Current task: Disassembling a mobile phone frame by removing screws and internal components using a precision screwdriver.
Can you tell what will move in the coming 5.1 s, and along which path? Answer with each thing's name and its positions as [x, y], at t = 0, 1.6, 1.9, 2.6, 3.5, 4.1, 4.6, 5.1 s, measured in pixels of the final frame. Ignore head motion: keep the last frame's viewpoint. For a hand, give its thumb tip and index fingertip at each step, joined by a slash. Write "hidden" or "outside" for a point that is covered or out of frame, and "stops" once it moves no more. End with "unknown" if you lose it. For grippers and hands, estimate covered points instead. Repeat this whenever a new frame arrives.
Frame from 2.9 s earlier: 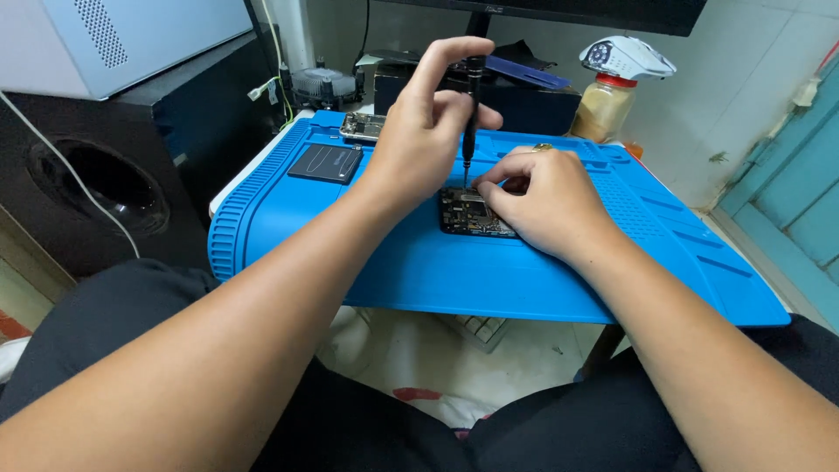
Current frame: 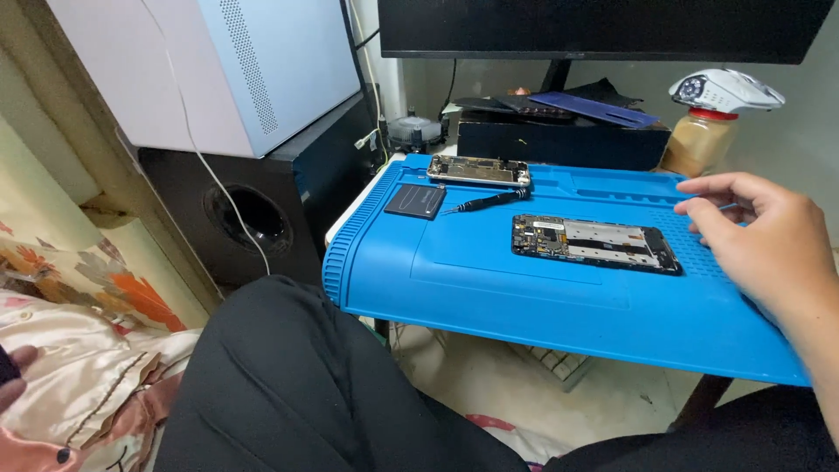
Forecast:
black precision screwdriver: [485, 202] [485, 202] [485, 202] [485, 202] [462, 150] [474, 190] [480, 203] [477, 200]
opened black phone frame with circuit board: [595, 244] [595, 244] [595, 244] [595, 244] [582, 236] [569, 233] [580, 234] [580, 234]
right hand: [694, 202]/[679, 196] [687, 202]/[671, 196] [686, 202]/[671, 195] [683, 204]/[669, 201] [569, 243]/[571, 204] [525, 251]/[518, 211] [533, 251]/[519, 205] [541, 230]/[536, 192]

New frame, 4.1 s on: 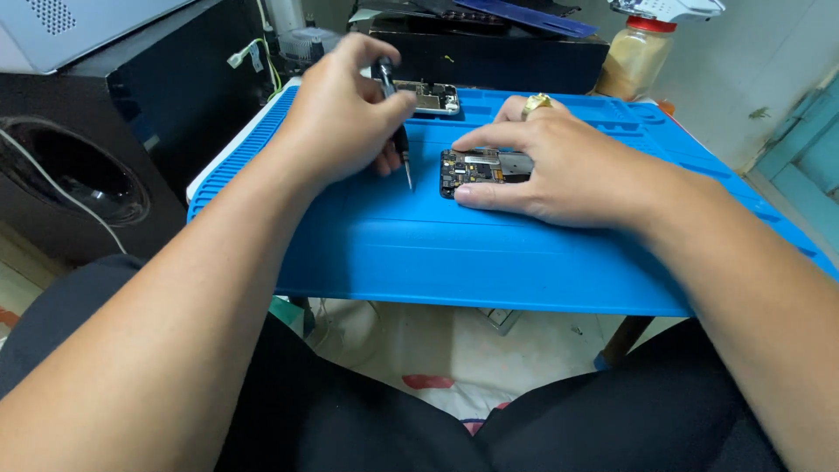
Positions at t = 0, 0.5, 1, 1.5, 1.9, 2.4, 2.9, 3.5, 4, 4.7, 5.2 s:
black precision screwdriver: [397, 125] [405, 142] [400, 138] [402, 139] [405, 138] [411, 146] [411, 144] [403, 134] [420, 90] [409, 62] [440, 78]
opened black phone frame with circuit board: [511, 173] [523, 174] [523, 174] [523, 174] [523, 174] [529, 177] [533, 160] [533, 164] [534, 178] [528, 178] [522, 181]
left hand: [410, 96]/[399, 57] [419, 118]/[413, 81] [416, 114]/[409, 78] [412, 117]/[407, 79] [416, 117]/[412, 75] [423, 124]/[419, 83] [422, 119]/[418, 82] [416, 106]/[410, 71] [451, 78]/[445, 2] [431, 63]/outside [455, 71]/outside
right hand: [463, 199]/[452, 150] [471, 198]/[453, 142] [479, 172]/[470, 126] [493, 155]/[491, 110] [511, 155]/[515, 109] [534, 199]/[527, 146] [539, 209]/[525, 108] [539, 202]/[538, 119] [532, 198]/[511, 149] [499, 199]/[492, 152] [497, 200]/[486, 155]

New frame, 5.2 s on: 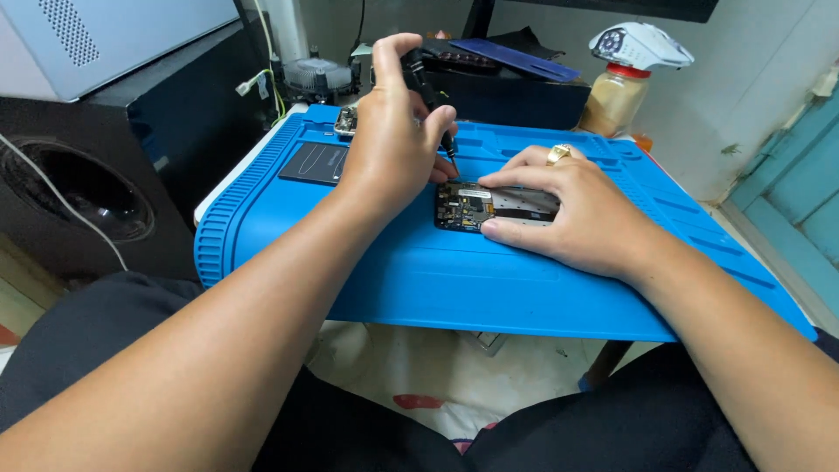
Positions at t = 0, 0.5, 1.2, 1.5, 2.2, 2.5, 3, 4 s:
black precision screwdriver: [435, 115] [449, 116] [476, 116] [478, 114] [466, 110] [393, 82] [374, 83] [341, 76]
left hand: [449, 109]/[422, 44] [463, 119]/[451, 40] [479, 126]/[497, 35] [481, 127]/[497, 36] [473, 125]/[473, 27] [418, 93]/[385, 38] [398, 89]/[373, 80] [359, 68]/[334, 51]
right hand: [485, 227]/[475, 184] [484, 226]/[476, 184] [485, 225]/[477, 184] [485, 225]/[478, 184] [485, 225]/[478, 184] [486, 225]/[476, 184] [485, 224]/[476, 182] [463, 182]/[460, 187]

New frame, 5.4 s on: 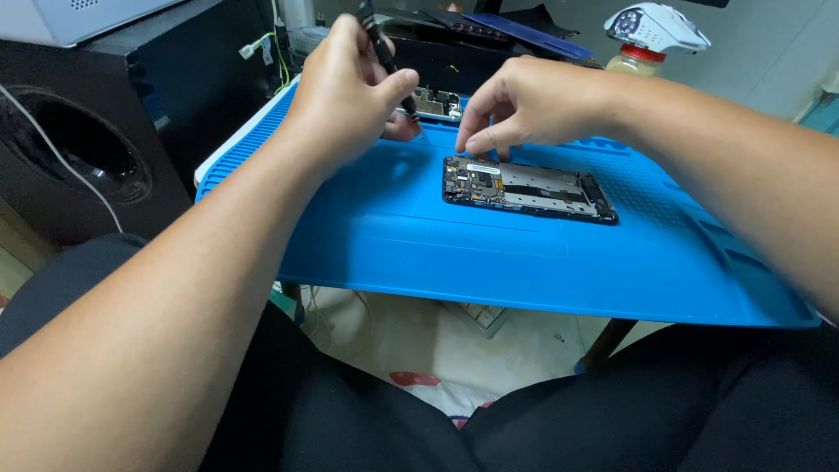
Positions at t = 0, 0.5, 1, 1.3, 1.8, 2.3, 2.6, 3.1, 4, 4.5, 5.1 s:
black precision screwdriver: [391, 68] [405, 111] [407, 104] [410, 105] [407, 99] [410, 89] [415, 95] [409, 93] [417, 85] [427, 86] [438, 84]
opened black phone frame with circuit board: [527, 190] [518, 182] [519, 174] [521, 169] [522, 165] [522, 166] [523, 166] [519, 170] [515, 182] [519, 179] [525, 185]
left hand: [415, 73]/[382, 63] [424, 102]/[395, 62] [423, 87]/[385, 63] [417, 81]/[376, 69] [413, 76]/[371, 63] [415, 71]/[381, 39] [422, 74]/[381, 55] [417, 70]/[378, 50] [434, 93]/[439, 1] [436, 122]/[463, 7] [463, 105]/outside
right hand: [464, 151]/[460, 158] [472, 204]/[471, 158] [471, 209]/[477, 143] [470, 211]/[483, 125] [470, 207]/[487, 123] [469, 207]/[484, 124] [469, 206]/[482, 123] [468, 200]/[471, 119] [467, 195]/[463, 149] [468, 195]/[471, 140] [496, 200]/[495, 154]

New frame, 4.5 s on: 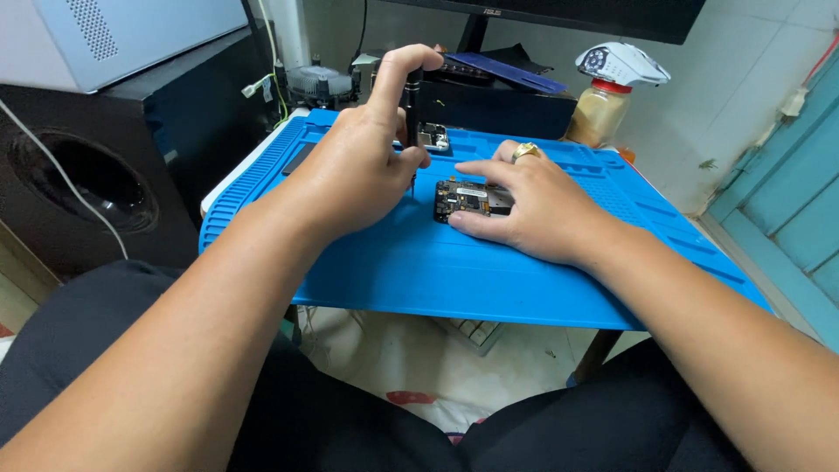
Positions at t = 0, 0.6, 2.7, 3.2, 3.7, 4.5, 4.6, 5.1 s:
opened black phone frame with circuit board: [499, 203] [506, 209] [522, 214] [522, 214] [522, 214] [504, 208] stops
left hand: [420, 155]/[441, 58] [444, 140]/[412, 36] [438, 147]/[405, 61] [436, 151]/[402, 66] [432, 139]/[394, 55] [447, 144]/[421, 51] [449, 145]/[424, 50] [448, 144]/[417, 51]
right hand: [453, 219]/[455, 168] [479, 223]/[478, 181] unknown

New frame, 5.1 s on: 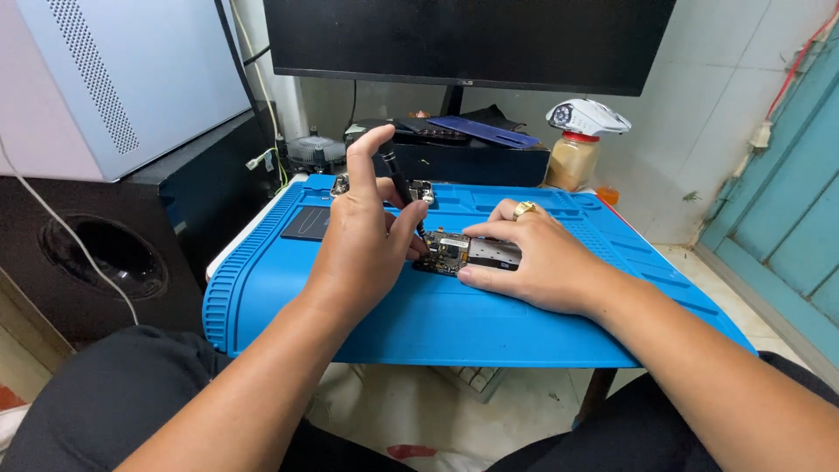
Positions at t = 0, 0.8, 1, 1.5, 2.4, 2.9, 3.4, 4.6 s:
black precision screwdriver: [405, 193] [400, 187] [432, 191] [384, 189] [377, 194] [368, 196] stops
left hand: [425, 207]/[392, 132] [422, 200]/[388, 130] [448, 206]/[424, 131] [399, 190]/[363, 126] [395, 199]/[356, 143] [386, 196]/[341, 142] [388, 197]/[343, 144] [389, 201]/[348, 148]
right hand: [461, 275]/[459, 235] [463, 272]/[458, 232] [464, 273]/[455, 237] [469, 272]/[455, 237] [462, 269]/[443, 237] [432, 259]/[423, 254] [434, 262]/[426, 253] [430, 256]/[429, 254]

